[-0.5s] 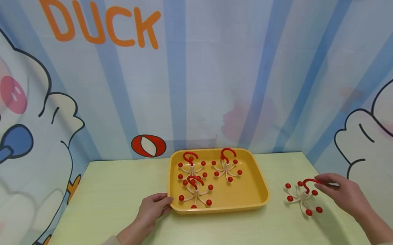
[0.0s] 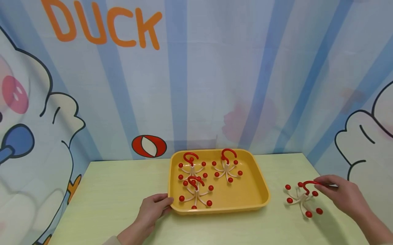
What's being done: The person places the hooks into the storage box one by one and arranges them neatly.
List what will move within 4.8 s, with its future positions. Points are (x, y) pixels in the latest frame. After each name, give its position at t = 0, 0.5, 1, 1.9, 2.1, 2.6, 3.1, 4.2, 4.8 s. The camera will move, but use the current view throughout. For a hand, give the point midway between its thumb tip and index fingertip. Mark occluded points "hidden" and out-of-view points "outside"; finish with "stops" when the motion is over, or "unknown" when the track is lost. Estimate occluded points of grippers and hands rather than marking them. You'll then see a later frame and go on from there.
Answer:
white multi-prong hanger with red hook and ball tips: (304, 198) (302, 194) (288, 183) (252, 178) (249, 179) (243, 181) (238, 186) (233, 188) (233, 190)
right hand: (305, 179) (303, 174) (291, 163) (254, 159) (250, 159) (244, 162) (238, 167) (234, 170) (235, 171)

